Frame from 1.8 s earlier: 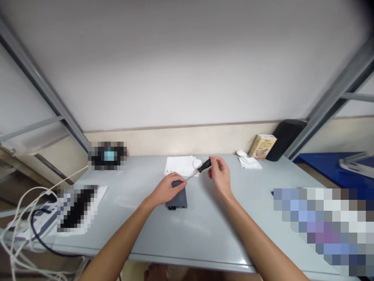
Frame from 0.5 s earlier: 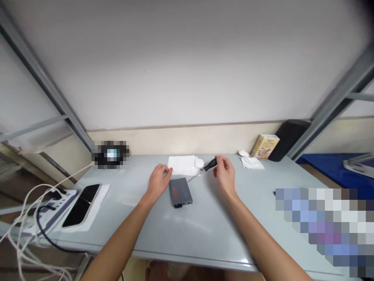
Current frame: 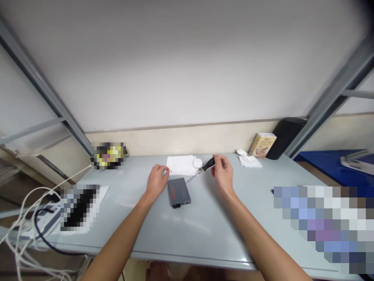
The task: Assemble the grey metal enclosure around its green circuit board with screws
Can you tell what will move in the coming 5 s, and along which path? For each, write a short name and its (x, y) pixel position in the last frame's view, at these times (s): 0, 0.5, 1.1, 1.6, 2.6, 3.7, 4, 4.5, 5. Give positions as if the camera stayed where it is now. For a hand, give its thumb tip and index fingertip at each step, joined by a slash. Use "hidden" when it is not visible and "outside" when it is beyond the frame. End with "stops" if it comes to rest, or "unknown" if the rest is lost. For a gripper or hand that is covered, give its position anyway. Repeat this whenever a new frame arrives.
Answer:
grey metal enclosure: (179, 192) (179, 192) (179, 192) (179, 192) (179, 192) (178, 193) (179, 193) (183, 193) (186, 193)
black and yellow screwdriver: (203, 169) (203, 168) (204, 169) (204, 169) (203, 173) (196, 181) (196, 180) (204, 175) (211, 179)
left hand: (168, 171)/(169, 171) (167, 171)/(170, 171) (168, 170)/(170, 170) (162, 168)/(166, 168) (180, 182)/(184, 181) (179, 180)/(185, 180) (179, 181)/(184, 180) (189, 194)/(191, 193) (192, 189)/(193, 189)
right hand: (215, 154)/(214, 158) (214, 155)/(213, 159) (215, 154)/(213, 159) (216, 154)/(214, 158) (210, 157)/(209, 162) (198, 162)/(198, 167) (197, 162)/(198, 167) (208, 156)/(206, 161) (212, 154)/(211, 165)

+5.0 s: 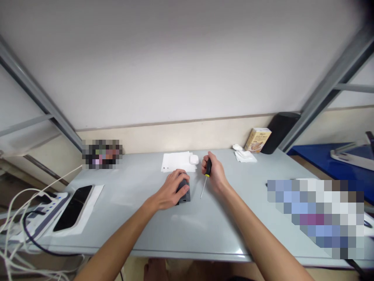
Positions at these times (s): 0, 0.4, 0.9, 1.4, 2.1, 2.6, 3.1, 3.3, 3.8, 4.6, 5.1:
grey metal enclosure: (183, 190) (181, 187) (180, 184) (182, 185) (182, 183) stops
black and yellow screwdriver: (207, 175) (201, 168) (202, 161) (209, 160) (214, 160) (212, 160) (207, 162) (205, 162) (191, 157) (199, 158) (199, 158)
left hand: (189, 186)/(189, 185) (180, 180)/(179, 176) (178, 175)/(181, 173) (188, 182)/(190, 181) (189, 181)/(188, 178) (189, 181)/(185, 176) stops
right hand: (208, 150)/(208, 161) (213, 147)/(207, 157) (208, 149)/(211, 151) (214, 147)/(219, 145) (221, 150)/(227, 146) (216, 150)/(222, 147) (207, 154)/(214, 148) (206, 154)/(211, 147) (190, 150)/(188, 144) (201, 148)/(200, 144) (200, 149)/(200, 145)

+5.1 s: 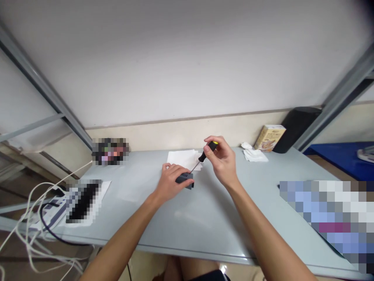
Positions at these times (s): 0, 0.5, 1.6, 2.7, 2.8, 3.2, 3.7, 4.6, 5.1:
right hand: (205, 147)/(205, 143) (205, 147)/(205, 143) (202, 149)/(202, 139) (199, 150)/(204, 141) (200, 150)/(204, 142) (200, 150)/(204, 143) (200, 150)/(205, 143) (206, 149)/(208, 140) (209, 149)/(212, 141)

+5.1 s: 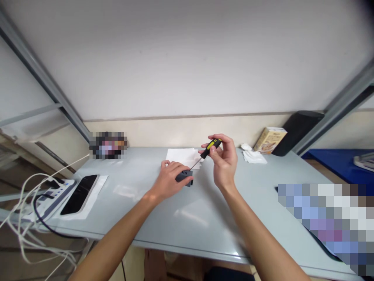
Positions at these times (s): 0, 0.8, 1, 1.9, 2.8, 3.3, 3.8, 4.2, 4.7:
black and yellow screwdriver: (205, 153) (206, 153) (206, 153) (208, 154) (207, 155) (208, 155) (207, 155) (198, 156) (202, 155)
right hand: (210, 147)/(214, 139) (211, 145)/(216, 139) (211, 146)/(216, 140) (213, 146)/(219, 139) (212, 146)/(218, 140) (212, 146)/(219, 141) (209, 146)/(216, 141) (199, 152)/(204, 145) (201, 147)/(208, 141)

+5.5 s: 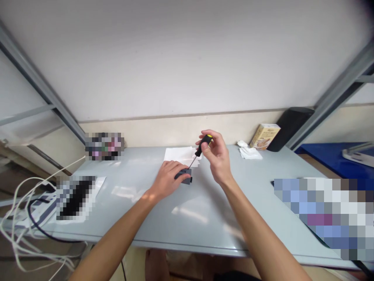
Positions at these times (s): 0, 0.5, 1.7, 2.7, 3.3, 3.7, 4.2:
right hand: (203, 144)/(203, 135) (208, 143)/(211, 133) stops

